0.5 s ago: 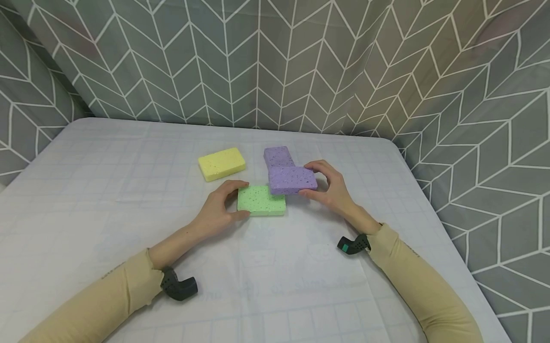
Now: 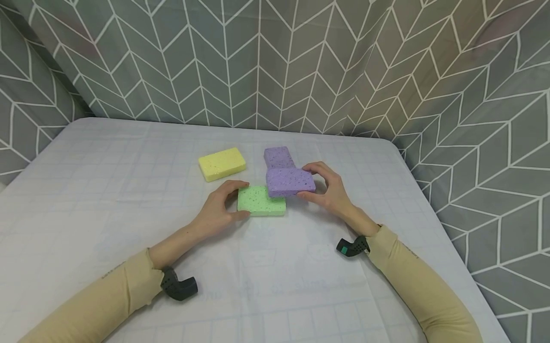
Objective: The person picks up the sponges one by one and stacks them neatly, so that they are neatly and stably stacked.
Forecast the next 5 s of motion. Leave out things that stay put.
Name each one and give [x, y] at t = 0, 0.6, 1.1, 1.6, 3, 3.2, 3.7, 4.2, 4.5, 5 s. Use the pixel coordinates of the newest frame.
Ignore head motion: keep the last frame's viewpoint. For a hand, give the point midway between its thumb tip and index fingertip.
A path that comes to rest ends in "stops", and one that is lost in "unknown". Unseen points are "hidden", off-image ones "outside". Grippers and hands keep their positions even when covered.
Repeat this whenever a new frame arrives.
purple sponge: [290, 182] [286, 184] [283, 186] [282, 188] [279, 189] [278, 190] [276, 190] [273, 190] stops
right hand: [300, 182] [296, 184] [294, 186] [292, 189] [289, 190] [287, 191] [285, 191] [282, 192] stops

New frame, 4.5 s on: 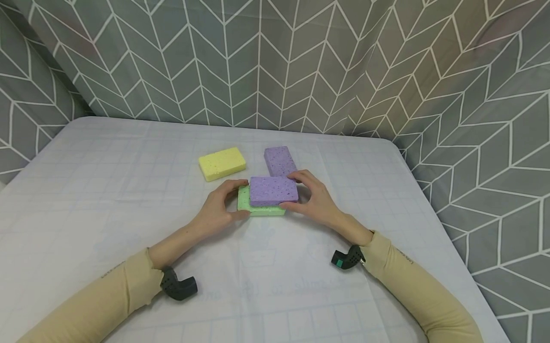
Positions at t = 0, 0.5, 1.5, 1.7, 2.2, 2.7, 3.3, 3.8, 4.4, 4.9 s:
purple sponge: [273, 191] [271, 192] [266, 193] stops
right hand: [282, 193] [281, 194] [274, 195] stops

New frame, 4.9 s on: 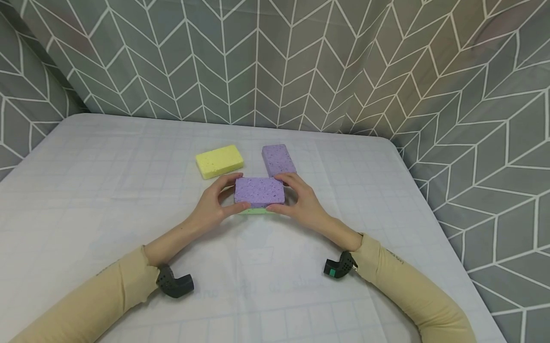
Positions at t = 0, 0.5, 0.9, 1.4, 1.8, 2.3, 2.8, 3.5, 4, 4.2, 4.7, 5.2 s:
right hand: [268, 194] [269, 194] [269, 192] [270, 191] [272, 186] [278, 181] [287, 173] [289, 172] [289, 173] [288, 172] [285, 170] [283, 168]

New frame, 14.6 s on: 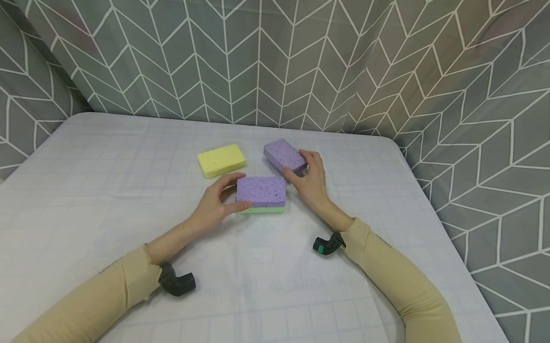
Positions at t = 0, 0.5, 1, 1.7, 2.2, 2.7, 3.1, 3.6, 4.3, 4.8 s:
purple sponge: [284, 157] [284, 156] [282, 156] [280, 157] [280, 157] [278, 159] [277, 162] [276, 164] [273, 167] [272, 170]
right hand: [290, 159] [290, 159] [289, 159] [289, 160] [288, 160] [288, 163] [287, 165] [287, 166] [285, 168] [284, 169]

